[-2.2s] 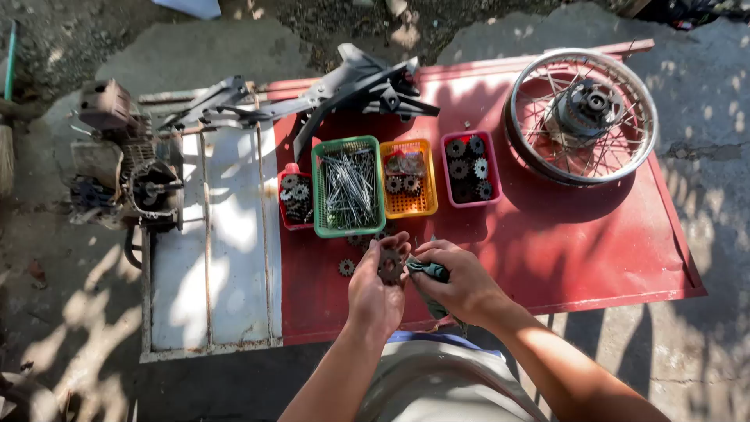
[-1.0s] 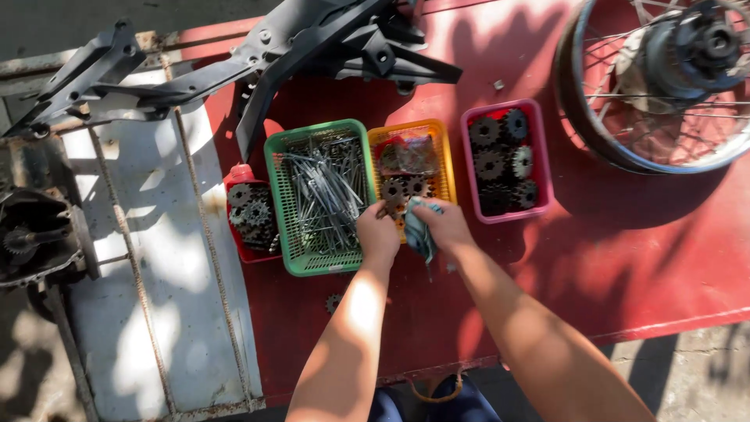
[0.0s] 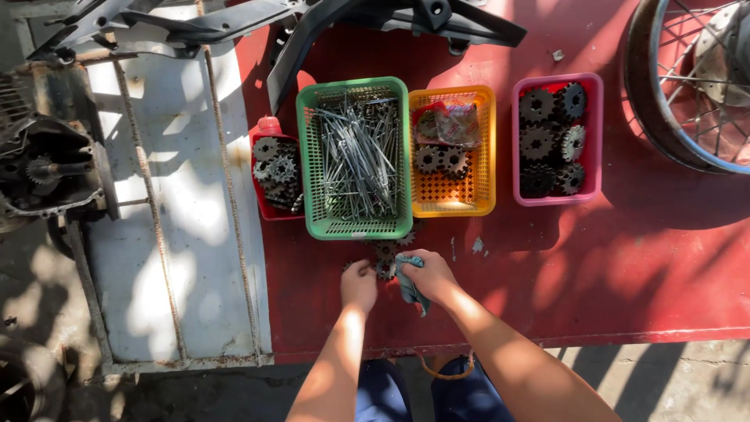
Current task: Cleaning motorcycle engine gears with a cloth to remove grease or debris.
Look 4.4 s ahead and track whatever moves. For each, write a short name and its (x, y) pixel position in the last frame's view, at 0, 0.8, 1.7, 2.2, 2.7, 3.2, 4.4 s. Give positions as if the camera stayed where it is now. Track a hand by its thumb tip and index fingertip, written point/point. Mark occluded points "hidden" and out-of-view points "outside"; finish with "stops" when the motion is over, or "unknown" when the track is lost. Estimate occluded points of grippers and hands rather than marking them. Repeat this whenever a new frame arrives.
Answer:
green cleaning cloth: (410, 279) (452, 290) outside (554, 411) outside outside outside
rusty brown sprocket gear: (363, 272) (389, 272) (442, 411) (448, 421) (454, 421) (458, 382) outside
left hand: (372, 270)/(368, 263) (373, 260)/(388, 241) (403, 395)/(491, 357) (375, 421)/(461, 361) (382, 421)/(460, 369) (425, 384)/(450, 338) (417, 409)/(527, 417)
right hand: (398, 270)/(398, 260) (456, 267)/(444, 248) outside (529, 404)/(532, 374) outside outside outside

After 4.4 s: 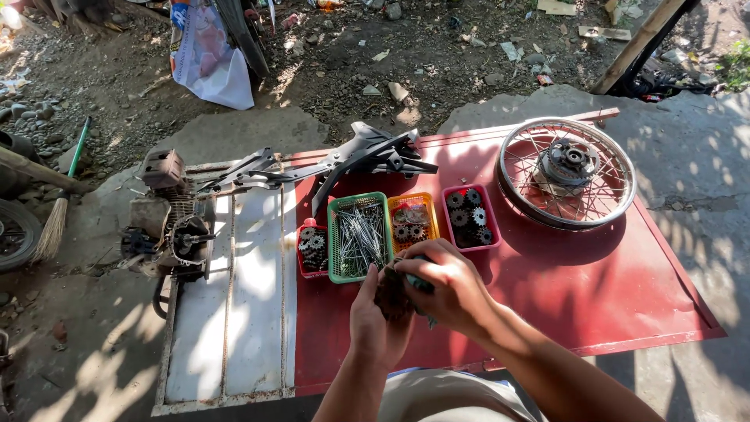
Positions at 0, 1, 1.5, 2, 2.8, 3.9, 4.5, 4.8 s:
green cleaning cloth: (420, 286) (420, 295) (418, 312) (417, 325) (427, 300) (418, 321) (407, 311) (410, 305)
left hand: (372, 268)/(403, 259) (357, 274)/(402, 261) (362, 277)/(408, 261) (363, 277)/(412, 263) (357, 274)/(410, 260) (356, 269)/(409, 259) (358, 264)/(405, 259) (361, 256)/(405, 251)
right hand: (407, 290)/(397, 267) (416, 300)/(404, 279) (405, 311)/(395, 291) (408, 337)/(396, 318) (416, 304)/(407, 283) (402, 321)/(393, 304) (392, 310)/(386, 301) (394, 308)/(387, 292)

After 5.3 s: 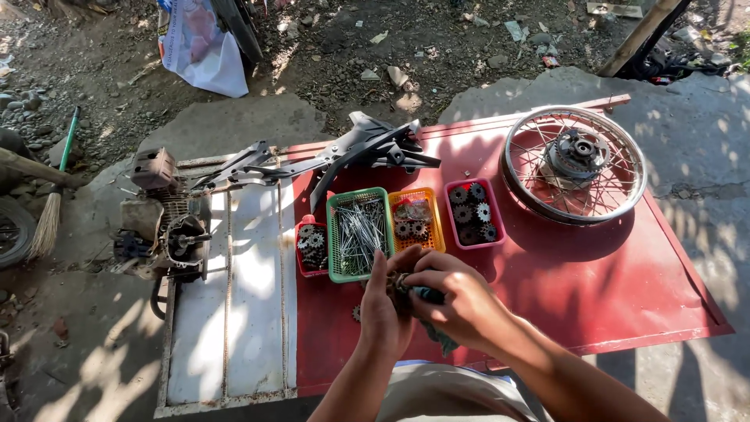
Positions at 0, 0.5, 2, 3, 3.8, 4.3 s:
green cleaning cloth: (429, 301) (421, 313) (417, 307) (436, 299) (422, 321) (455, 284)
rusty brown sprocket gear: (398, 291) (397, 291) (398, 281) (395, 272) (397, 271) (415, 279)
left hand: (375, 255)/(421, 249) (376, 254)/(421, 249) (380, 243)/(428, 242) (365, 236)/(414, 231) (378, 239)/(410, 244) (409, 253)/(436, 246)
right hand: (414, 305)/(405, 288) (407, 315)/(398, 296) (409, 313)/(398, 290) (437, 306)/(417, 288) (408, 324)/(399, 307) (434, 295)/(441, 268)

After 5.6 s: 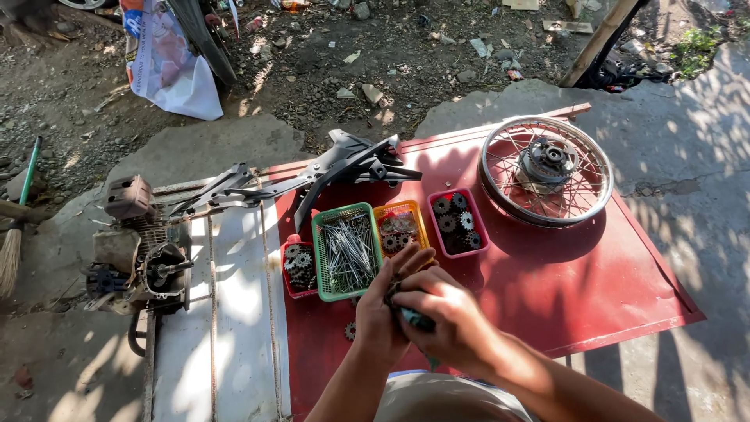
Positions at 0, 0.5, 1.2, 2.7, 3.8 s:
green cleaning cloth: (414, 318) (420, 290) (433, 298) (444, 308) (411, 301)
left hand: (386, 262)/(415, 246) (385, 260)/(424, 248) (351, 266)/(399, 234) (402, 324)/(396, 238) (324, 264)/(390, 228)
right hand: (399, 324)/(393, 302) (414, 289)/(407, 268) (420, 283)/(412, 269) (433, 296)/(421, 283) (403, 316)/(390, 289)

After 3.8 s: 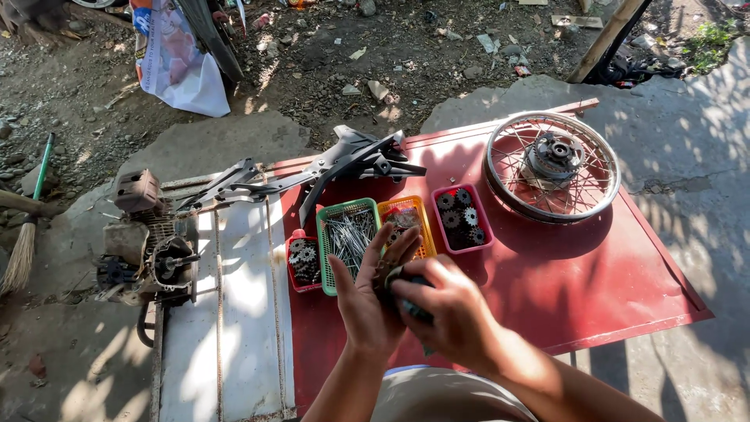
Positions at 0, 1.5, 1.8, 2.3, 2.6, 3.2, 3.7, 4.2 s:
green cleaning cloth: (412, 299) (411, 309) (419, 301) (412, 319) (417, 302) (410, 333) (448, 319) (453, 302)
rusty brown sprocket gear: (386, 282) (394, 286) (394, 288) (388, 279) (396, 280) (381, 286) (431, 289) (434, 297)
left hand: (326, 262)/(392, 226) (358, 257)/(409, 242) (364, 257)/(411, 244) (358, 251)/(399, 238) (372, 251)/(412, 240) (357, 253)/(393, 243) (415, 273)/(433, 268) (420, 282)/(443, 277)
right hand: (404, 313)/(391, 287) (402, 322)/(390, 289) (406, 297)/(397, 272) (401, 324)/(390, 296) (404, 300)/(394, 275) (400, 338)/(384, 316) (443, 307)/(433, 289) (449, 295)/(442, 272)

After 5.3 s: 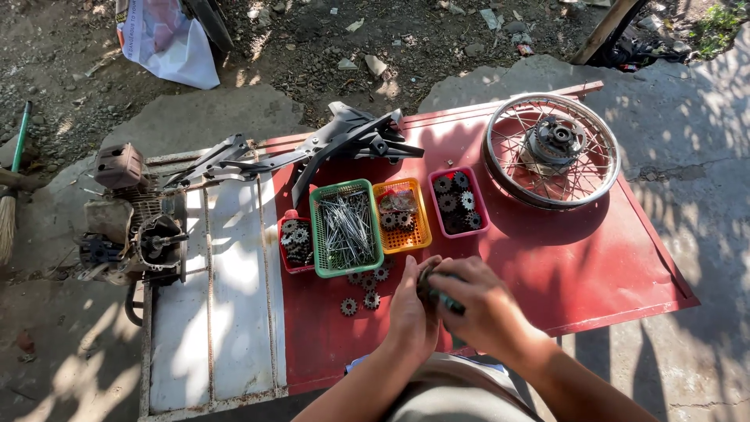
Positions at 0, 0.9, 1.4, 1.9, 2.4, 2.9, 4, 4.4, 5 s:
green cleaning cloth: (443, 299) (445, 300) (456, 288) (445, 299) (447, 292) (445, 296) (454, 283) (443, 294) (439, 301)
right hand: (442, 307)/(427, 279) (436, 309)/(425, 286) (452, 296)/(442, 272) (436, 306)/(425, 284) (439, 300)/(429, 275) (441, 297)/(435, 270) (451, 287)/(443, 261) (440, 302)/(424, 278) (435, 305)/(425, 279)

